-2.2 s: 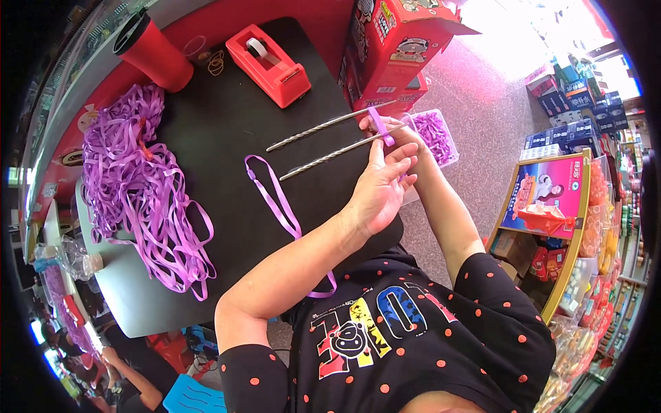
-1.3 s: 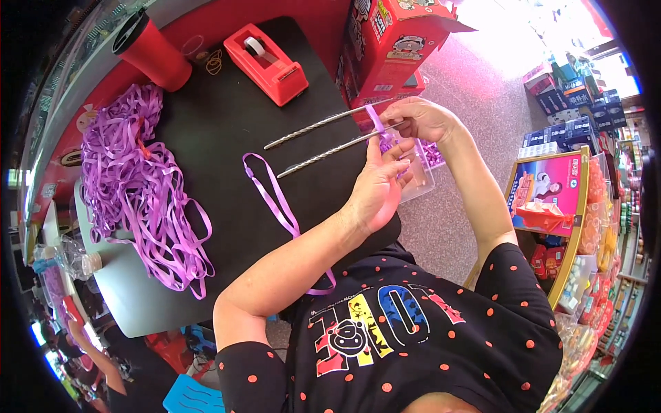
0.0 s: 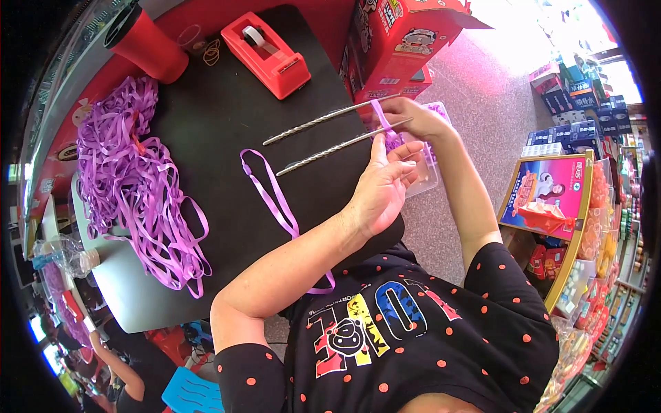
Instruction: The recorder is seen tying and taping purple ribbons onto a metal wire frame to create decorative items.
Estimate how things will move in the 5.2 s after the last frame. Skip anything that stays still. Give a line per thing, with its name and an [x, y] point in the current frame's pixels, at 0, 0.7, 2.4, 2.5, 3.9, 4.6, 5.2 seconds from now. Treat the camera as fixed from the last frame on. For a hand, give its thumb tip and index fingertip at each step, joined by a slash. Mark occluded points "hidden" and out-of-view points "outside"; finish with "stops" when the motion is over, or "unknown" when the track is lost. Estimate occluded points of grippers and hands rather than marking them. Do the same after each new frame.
purple ribbon lanyard: [285, 216] [285, 216] [387, 196] [402, 189] [379, 109] [370, 116] [367, 124]
left hand: [411, 164]/[400, 130] [413, 163]/[393, 125] [434, 103]/[421, 77] [438, 99]/[427, 87] [370, 87]/[369, 82] [369, 101]/[365, 95] [370, 101]/[365, 96]
right hand: [377, 119]/[377, 123] [411, 115]/[386, 111] [449, 123]/[442, 109] [464, 122]/[458, 109] [383, 105]/[374, 109] [370, 108]/[362, 101] [372, 144]/[370, 139]

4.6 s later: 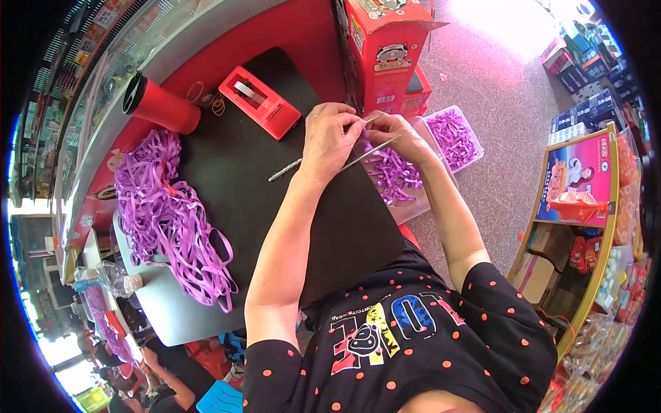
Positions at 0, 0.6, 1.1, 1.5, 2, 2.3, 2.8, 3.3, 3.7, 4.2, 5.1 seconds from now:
purple ribbon lanyard: [366, 138] [373, 145] [373, 157] [373, 158] [370, 161] [373, 168] [388, 187] [398, 187] [411, 197] [330, 78] [383, 140]
right hand: [366, 131]/[360, 125] [387, 161]/[385, 157] [385, 181]/[387, 177] [386, 192]/[391, 191] [385, 190]/[383, 187] [392, 214]/[392, 208] [420, 261]/[419, 255] [433, 266]/[432, 257] [461, 286]/[465, 285] outside [372, 144]/[365, 133]

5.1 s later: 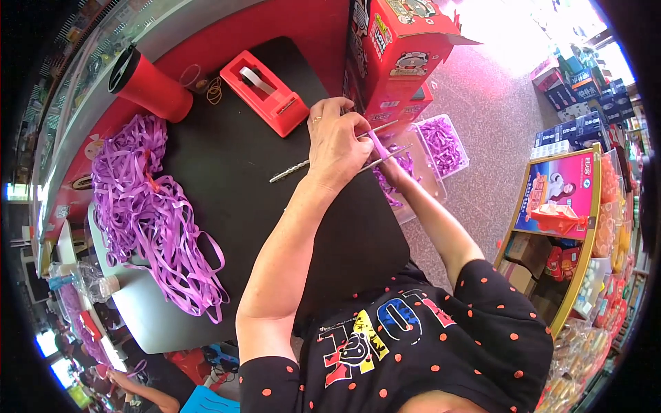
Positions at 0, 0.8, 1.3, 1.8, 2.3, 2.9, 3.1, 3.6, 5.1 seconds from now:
purple ribbon lanyard: [379, 146] [393, 181] [378, 138] [364, 129] [373, 149] [375, 149] [373, 146] [375, 144] [377, 141]
left hand: [364, 140]/[364, 130] [359, 138]/[360, 129] [358, 139]/[356, 129] [359, 139]/[351, 132] [359, 128]/[354, 111] [399, 168]/[418, 168] [379, 154]/[406, 152] [375, 163]/[389, 152] [379, 158]/[402, 144]
right hand: [366, 149]/[358, 137] [442, 236]/[432, 212] [452, 103]/[411, 73] [376, 71]/[355, 69] [407, 164]/[392, 158] [405, 143]/[392, 134] [407, 139]/[393, 136] [385, 100]/[377, 92] [295, 89]/[300, 99]

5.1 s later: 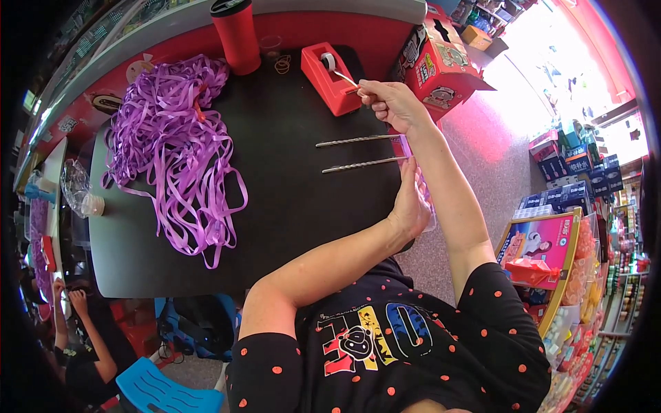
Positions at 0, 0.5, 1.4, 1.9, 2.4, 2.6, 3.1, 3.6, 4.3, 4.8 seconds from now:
piece of clear tape: [348, 81] [354, 94] [424, 177] [430, 179] [408, 144] [403, 148] hidden hidden hidden hidden
left hand: [408, 157]/[421, 157] [411, 155]/[432, 154] [430, 175]/[401, 161] [431, 179]/[403, 157] [430, 182]/[403, 160] [430, 180]/[410, 160] [430, 190]/[404, 160] [428, 196]/[403, 166] [428, 196]/[407, 160] [427, 194]/[404, 161]
right hand: [362, 84]/[361, 94] [356, 95]/[360, 99] [434, 177]/[431, 176] [438, 183]/[435, 179] [413, 146]/[409, 147] [406, 145]/[404, 147] [407, 147]/[406, 145] [404, 154]/[386, 154] [406, 149]/[400, 153] [418, 146]/[408, 150]

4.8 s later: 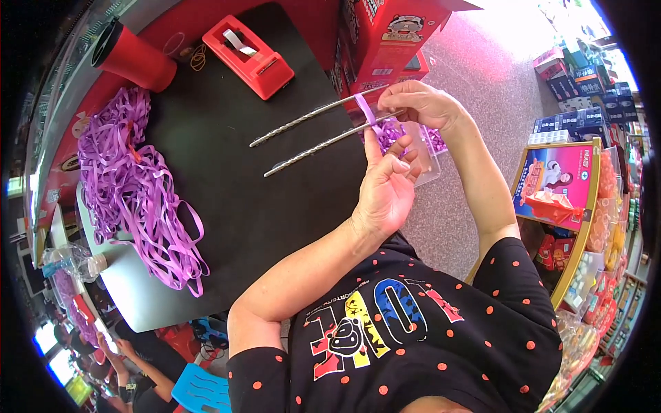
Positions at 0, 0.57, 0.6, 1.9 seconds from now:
left hand: [406, 167]/[374, 121] [403, 167]/[377, 126] [402, 167]/[378, 126] [400, 173]/[387, 132]
right hand: [388, 98]/[378, 106] [357, 119]/[353, 121] [357, 119]/[355, 122] [366, 93]/[362, 90]

